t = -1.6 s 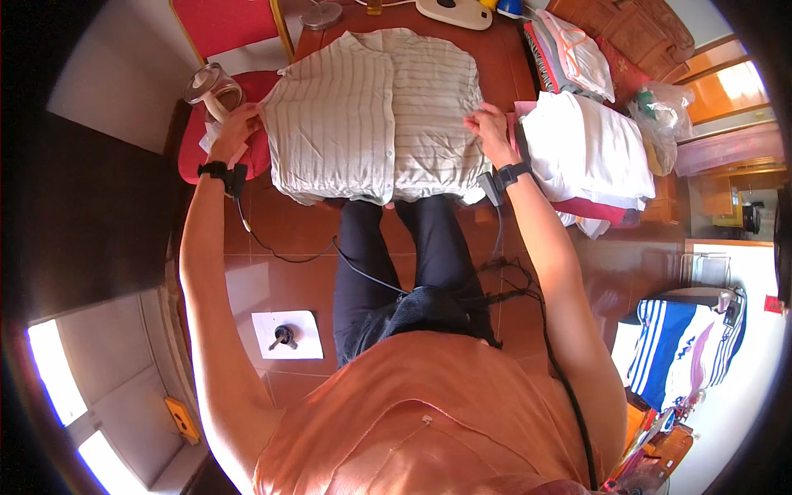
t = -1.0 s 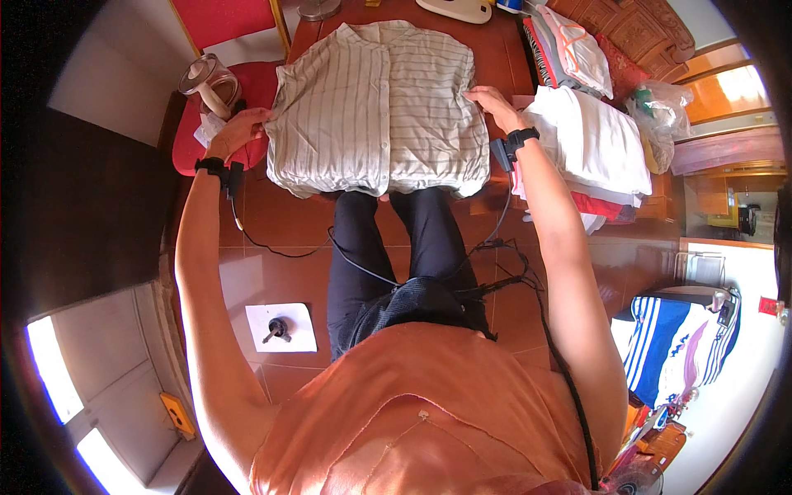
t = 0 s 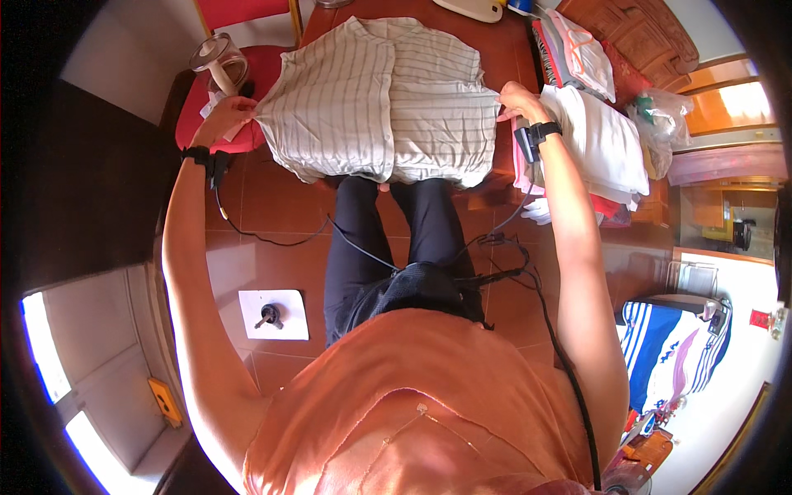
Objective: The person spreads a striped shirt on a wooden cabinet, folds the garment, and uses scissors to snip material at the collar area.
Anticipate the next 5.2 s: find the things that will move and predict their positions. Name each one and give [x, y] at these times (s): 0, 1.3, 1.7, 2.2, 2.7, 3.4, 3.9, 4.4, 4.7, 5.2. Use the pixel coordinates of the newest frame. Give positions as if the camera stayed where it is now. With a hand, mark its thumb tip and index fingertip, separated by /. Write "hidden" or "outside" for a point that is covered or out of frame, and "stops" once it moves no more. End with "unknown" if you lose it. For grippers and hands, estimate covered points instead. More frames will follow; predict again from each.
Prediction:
pale striped shirt: [379, 104] [350, 82] [340, 74] [353, 80] [373, 28] [385, 80] [386, 91] [380, 97] stops
left hand: [255, 108]/[255, 104] [174, 76]/[179, 77] [128, 93]/[137, 81] [139, 95]/[153, 71] [193, 4]/outside [275, 112]/[276, 109] [276, 149]/[276, 145] [261, 94]/[265, 92] [282, 72]/[277, 85] [289, 86]/[291, 81]
right hand: [495, 96]/[499, 99] [518, 70]/[519, 61] [565, 36]/[565, 23] [577, 42]/[563, 21] outside [502, 131]/[502, 127] [506, 136]/[505, 135] [461, 96]/[461, 95] [395, 56]/[393, 57] [357, 50]/[365, 43]

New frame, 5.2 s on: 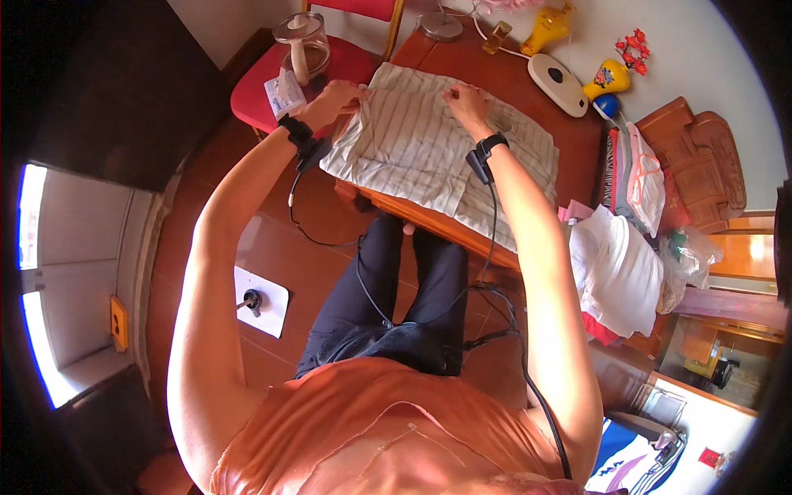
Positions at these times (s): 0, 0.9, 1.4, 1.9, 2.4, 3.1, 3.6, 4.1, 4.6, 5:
pale striped shirt: [439, 144] [433, 146] [458, 151] [450, 144] [455, 152] [453, 148] [456, 146] [456, 150] [440, 147] [439, 142]
left hand: [362, 98]/[367, 94] [348, 83]/[353, 77] [387, 81]/[396, 79] [353, 97]/[374, 88] [360, 97]/[379, 94] [368, 89]/[373, 89] [378, 86]/[386, 88] [377, 94]/[390, 90] [358, 98]/[370, 82] [365, 83]/[371, 63]
right hand: [442, 92]/[452, 88] [451, 77]/[454, 76] [451, 100]/[453, 82] [375, 129]/[391, 99] [464, 118]/[464, 108] [555, 155]/[557, 153] [544, 142]/[549, 136] [499, 101]/[497, 98] [446, 80]/[455, 78] [457, 63]/[465, 61]

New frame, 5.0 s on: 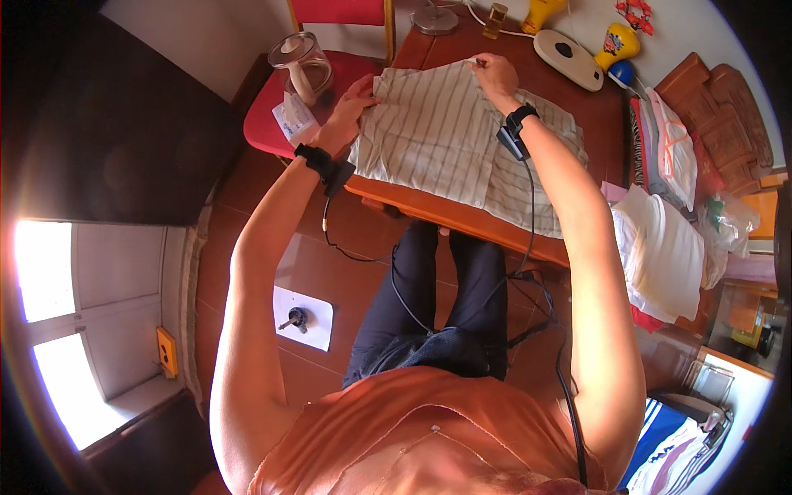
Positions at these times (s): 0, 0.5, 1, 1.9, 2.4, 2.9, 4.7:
pale striped shirt: [464, 142] [473, 143] [484, 143] [502, 148] [497, 149] [477, 154] [477, 154]
left hand: [379, 96]/[381, 74] [383, 96]/[384, 82] [444, 117]/[447, 104] [531, 100]/[539, 96] [488, 122]/[495, 100] [427, 121]/[425, 94] [454, 137]/[449, 107]
right hand: [467, 60]/[475, 57] [474, 70]/[475, 57] [574, 136]/[578, 135] [600, 135]/[601, 134] [552, 130]/[553, 117] [527, 157]/[541, 135] [544, 151]/[558, 145]

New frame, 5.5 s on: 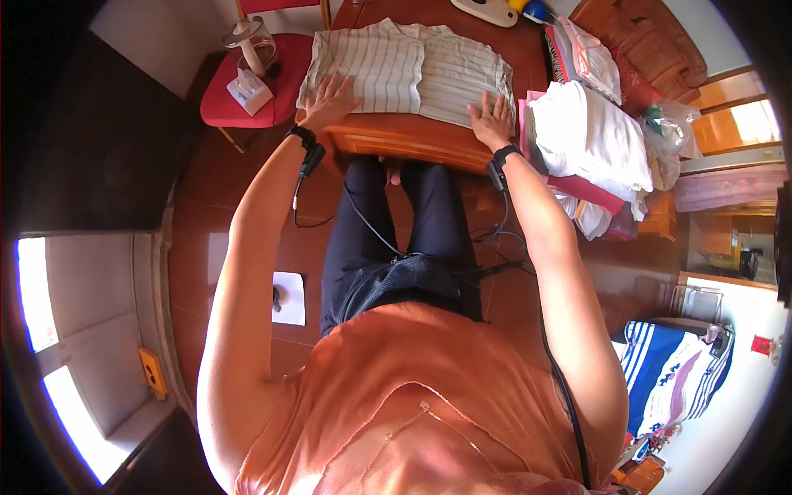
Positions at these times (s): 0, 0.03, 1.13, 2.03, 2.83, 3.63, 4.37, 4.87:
left hand: [358, 100]/[348, 74] [358, 100]/[348, 74] [351, 81]/[339, 57] [324, 89]/[332, 68] [336, 74]/[332, 58] [332, 47]/[328, 48] [321, 38]/[324, 37] [323, 63]/[318, 68]
right hand: [468, 102]/[487, 86] [468, 102]/[487, 85] [428, 79]/[448, 64] [436, 73]/[462, 60] unknown

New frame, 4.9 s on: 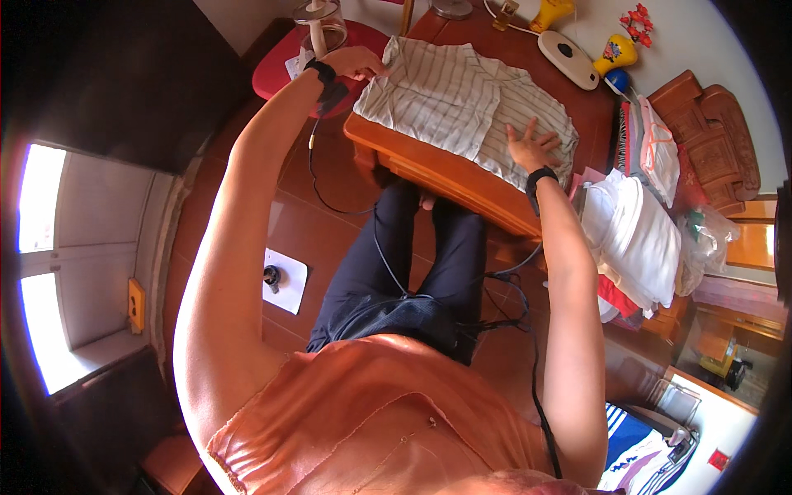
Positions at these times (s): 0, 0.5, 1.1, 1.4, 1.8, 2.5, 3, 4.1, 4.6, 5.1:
left hand: [389, 71]/[383, 73] [365, 81]/[359, 87] [368, 78]/[367, 81] [360, 79]/[360, 82] [375, 74]/[375, 69] [412, 113]/[417, 77] [394, 98]/[401, 72] [380, 108]/[374, 105] [367, 108]/[358, 103] [373, 109]/[364, 109]

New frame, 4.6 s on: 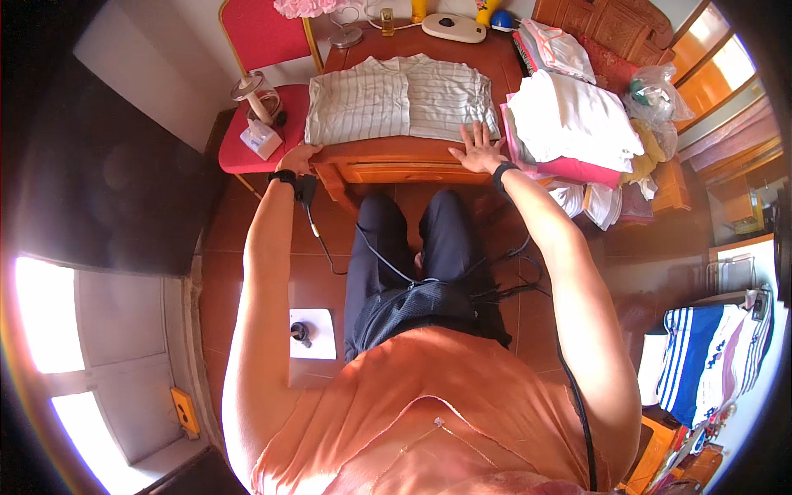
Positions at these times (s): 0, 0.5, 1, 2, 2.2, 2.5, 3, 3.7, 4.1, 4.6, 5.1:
left hand: [324, 139]/[317, 141] [330, 139]/[324, 145] [329, 142]/[323, 145] [326, 138]/[317, 128] [312, 135]/[309, 137] [305, 129]/[296, 122] [469, 123]/[467, 123] [459, 109]/[461, 112] [456, 110]/[458, 111] [449, 110]/[452, 115] [447, 108]/[453, 111]

